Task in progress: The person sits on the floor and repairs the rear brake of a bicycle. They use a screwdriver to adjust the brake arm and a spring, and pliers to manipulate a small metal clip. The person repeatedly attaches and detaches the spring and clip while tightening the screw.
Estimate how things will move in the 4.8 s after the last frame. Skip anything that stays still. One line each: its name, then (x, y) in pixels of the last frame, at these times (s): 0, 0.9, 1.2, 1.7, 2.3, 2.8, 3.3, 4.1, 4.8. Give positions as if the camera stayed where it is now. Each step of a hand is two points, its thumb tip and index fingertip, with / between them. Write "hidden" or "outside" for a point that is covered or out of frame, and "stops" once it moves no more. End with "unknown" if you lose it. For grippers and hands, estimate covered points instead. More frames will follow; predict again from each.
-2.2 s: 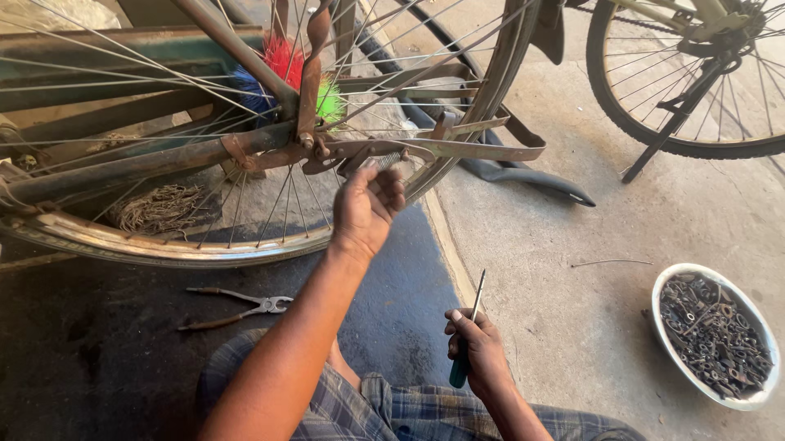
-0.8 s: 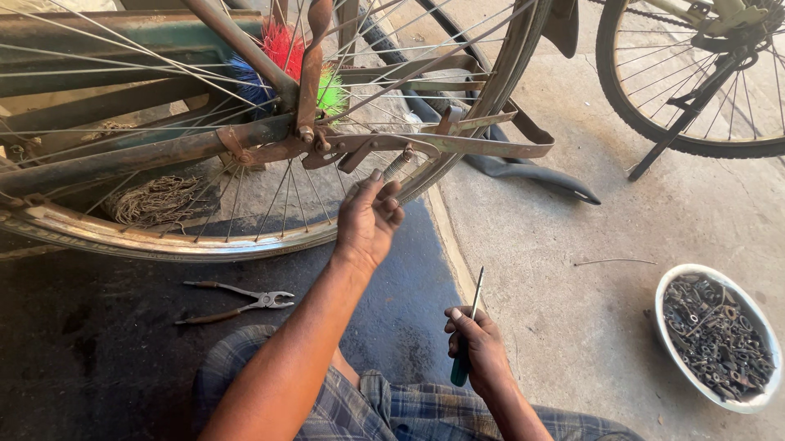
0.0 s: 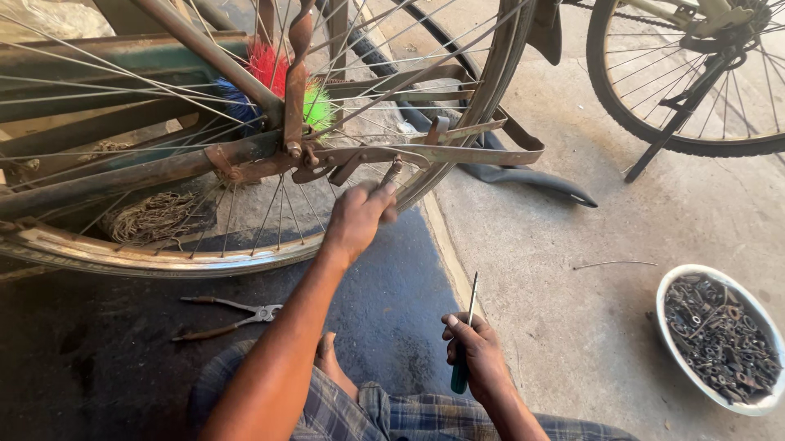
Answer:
green-handled screwdriver: (466, 336) (468, 333) (466, 332) (483, 243) (476, 152) (476, 151) (474, 150) (468, 187) (482, 315)
metal coil spring: (391, 175) (397, 170) (400, 175) (397, 175) (407, 175) (401, 179) (386, 178) (382, 218) (376, 204)
rusty bicycle kickstand: (469, 149) (469, 149) (469, 149) (469, 149) (467, 150) (465, 148) (462, 148) (436, 179) (440, 180)
left hand: (391, 181)/(393, 201) (406, 170)/(409, 183) (406, 170)/(409, 188) (414, 175)/(416, 185) (415, 176)/(413, 198) (406, 191)/(388, 201) (389, 191)/(379, 175) (391, 223)/(394, 225) (371, 215)/(377, 212)
right hand: (451, 318)/(446, 321) (452, 316)/(449, 318) (450, 316)/(446, 319) (466, 237)/(477, 225) (450, 155)/(464, 143) (446, 159)/(462, 144) (443, 157)/(462, 138) (448, 185)/(467, 178) (466, 326)/(474, 324)

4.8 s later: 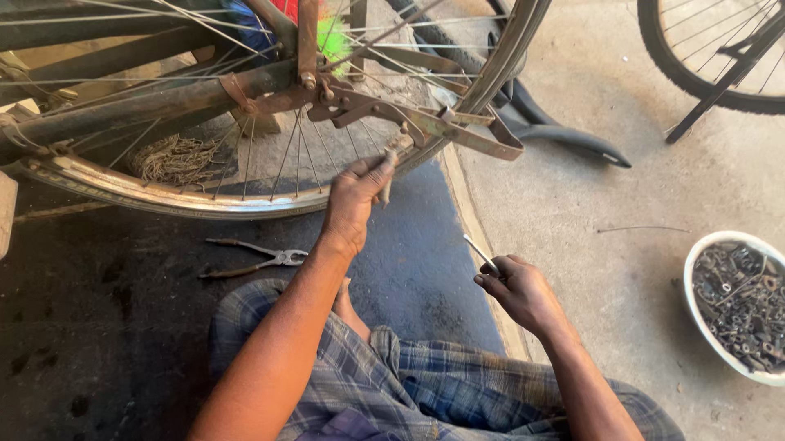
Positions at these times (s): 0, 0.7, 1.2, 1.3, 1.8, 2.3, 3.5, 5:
green-handled screwdriver: (497, 269) (495, 281) (496, 282) (497, 278) (486, 261) (464, 270) (423, 145) (462, 115)
metal coil spring: (394, 152) (383, 145) (381, 133) (381, 129) (392, 127) (391, 121) (393, 123) (419, 144)
rusty bicycle kickstand: (461, 132) (461, 132) (461, 132) (461, 132) (461, 132) (461, 132) (461, 132) (446, 118)
left hand: (388, 163)/(394, 161) (362, 142)/(360, 148) (369, 129)/(365, 130) (371, 127)/(366, 126) (388, 122)/(379, 116) (388, 122)/(388, 113) (402, 120)/(400, 107) (417, 159)/(409, 143)
right hand: (479, 279)/(488, 278) (475, 291)/(485, 289) (479, 292)/(489, 289) (485, 290)/(495, 277) (483, 272)/(477, 242) (464, 290)/(459, 250) (428, 174)/(423, 131) (457, 131)/(466, 98)

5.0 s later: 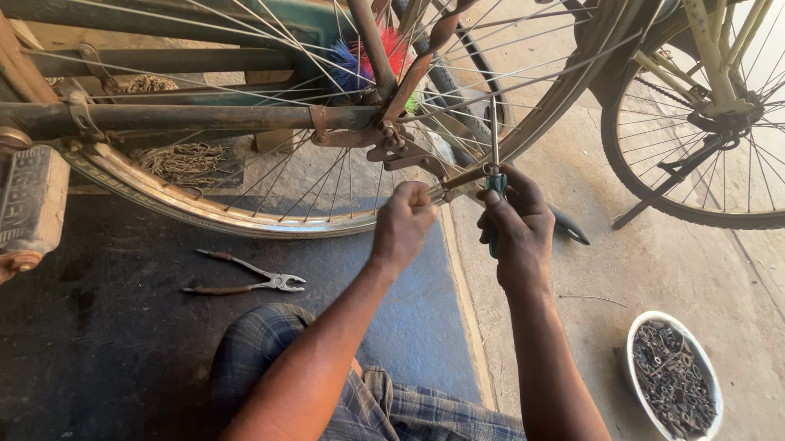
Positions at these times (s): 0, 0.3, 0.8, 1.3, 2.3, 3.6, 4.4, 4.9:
green-handled screwdriver: (495, 181) (486, 173) (479, 169) (428, 168) (431, 207) (455, 171) (463, 156) (466, 150)
metal coil spring: (435, 195) (440, 196) (440, 186) (439, 184) (436, 180) (438, 175) (449, 161) (452, 159)
rusty bicycle kickstand: (469, 178) (462, 170) (454, 163) (475, 158) stops
left hand: (432, 207)/(425, 191) (452, 207)/(435, 178) (448, 182)/(446, 180) (411, 180)/(420, 163) (443, 174)/(443, 180) (446, 174)/(446, 172) (476, 197)/(477, 147) (458, 177)/(451, 167)
right hand: (490, 195)/(499, 167) (483, 183)/(490, 160) (472, 197)/(483, 157) (403, 188)/(449, 157) (426, 240)/(434, 194) (465, 197)/(446, 160) (480, 169)/(456, 143) (486, 162)/(454, 138)

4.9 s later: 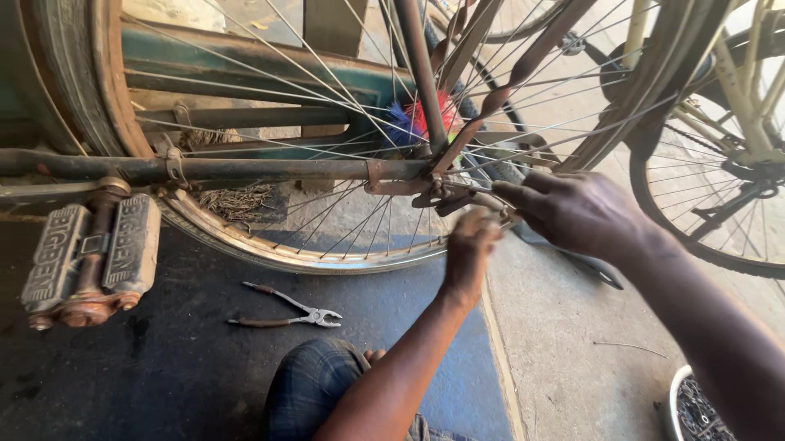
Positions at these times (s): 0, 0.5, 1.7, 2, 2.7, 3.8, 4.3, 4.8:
green-handled screwdriver: (505, 197) (513, 200) (524, 180) (504, 177) (470, 169) (490, 128) (482, 145) (492, 126)
metal pliers with rusty handles: (299, 314) (299, 314) (299, 314) (299, 314) (299, 314) (299, 314) (299, 314) (408, 336)
left hand: (495, 222)/(486, 210) (479, 214)/(505, 186) (392, 175)/(379, 159) (391, 175)/(379, 157) (389, 174)/(376, 152) (511, 125)/(505, 47) (523, 178)/(496, 147) (522, 157)/(499, 127)
right hand: (525, 210)/(494, 186) (508, 217)/(492, 169) (617, 132)/(606, 172) (594, 123)/(583, 168) (484, 96)/(484, 136) (506, 63)/(505, 59) (354, 317)/(360, 283) (307, 315)/(312, 299)

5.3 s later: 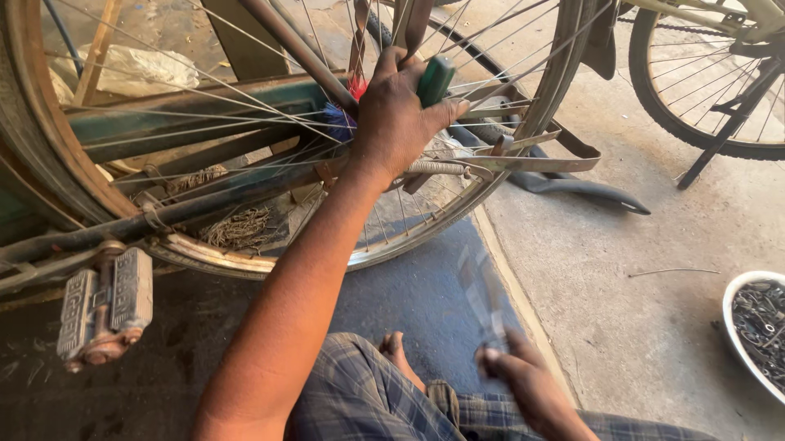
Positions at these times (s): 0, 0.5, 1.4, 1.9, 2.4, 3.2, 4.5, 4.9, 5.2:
green-handled screwdriver: (430, 93) (430, 93) (425, 93) (420, 94) (417, 96) (428, 86) (433, 98) (458, 34) (471, 77)
metal coil spring: (437, 168) (437, 168) (437, 168) (437, 168) (437, 168) (437, 168) (437, 168) (407, 136) (378, 213)
metal pliers with rusty handles: (486, 309) (461, 351) (448, 227) (447, 222) (432, 212) (503, 305) (494, 320) (496, 322) (483, 326)
left hand: (464, 108)/(433, 93) (471, 111)/(434, 98) (457, 112)/(432, 98) (459, 113)/(428, 107) (458, 112)/(434, 90) (457, 97)/(434, 86) (433, 114)/(415, 80) (458, 51)/(447, 32) (481, 91)/(453, 86)
right hand: (492, 349)/(485, 337) (452, 354)/(441, 335) (458, 224)/(478, 196) (446, 229)/(467, 198) (455, 236)/(468, 208) (482, 341)/(493, 311) (458, 356)/(466, 325) (462, 358)/(470, 329) (449, 361)/(461, 333)

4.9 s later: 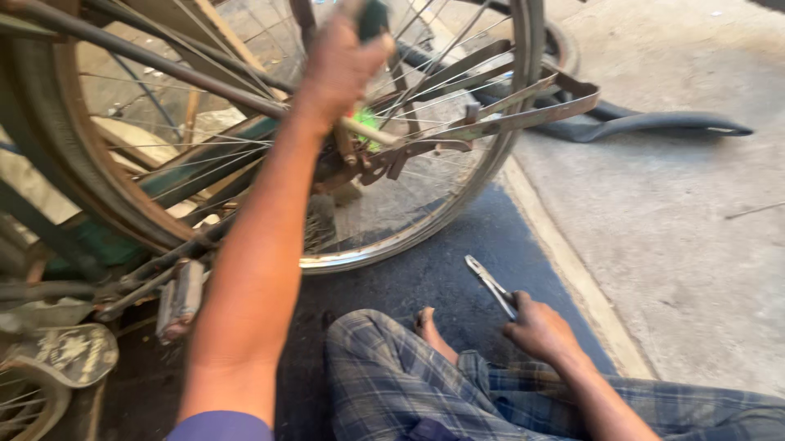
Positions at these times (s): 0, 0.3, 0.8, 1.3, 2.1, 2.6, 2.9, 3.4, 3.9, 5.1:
green-handled screwdriver: (368, 32) (352, 76) (445, 201) (398, 288) stops
metal coil spring: (368, 131) (373, 204) (379, 286) (379, 286) (408, 205) (426, 186) (420, 185) (417, 170) (452, 188) (502, 243)
metal pliers with rusty handles: (493, 288) (483, 291) (501, 316) (503, 323) (493, 323) (488, 330) (489, 331) (489, 330) (491, 326) (530, 256)
left hand: (392, 41)/(381, 26) (387, 79)/(374, 80) (463, 218)/(453, 212) (382, 286)/(375, 269) (416, 216)/(414, 196) (435, 187)/(427, 180) (423, 188)/(420, 182) (416, 175)/(412, 168) (446, 195)/(445, 185) (506, 246)/(508, 234)
right hand: (505, 330)/(515, 300) (492, 333)/(507, 305) (512, 343)/(526, 329) (511, 335)/(517, 328) (503, 340)/(510, 332) (496, 340)/(502, 328) (497, 343)/(503, 332) (497, 343)/(503, 332) (500, 349)/(510, 328) (516, 298)/(516, 271)

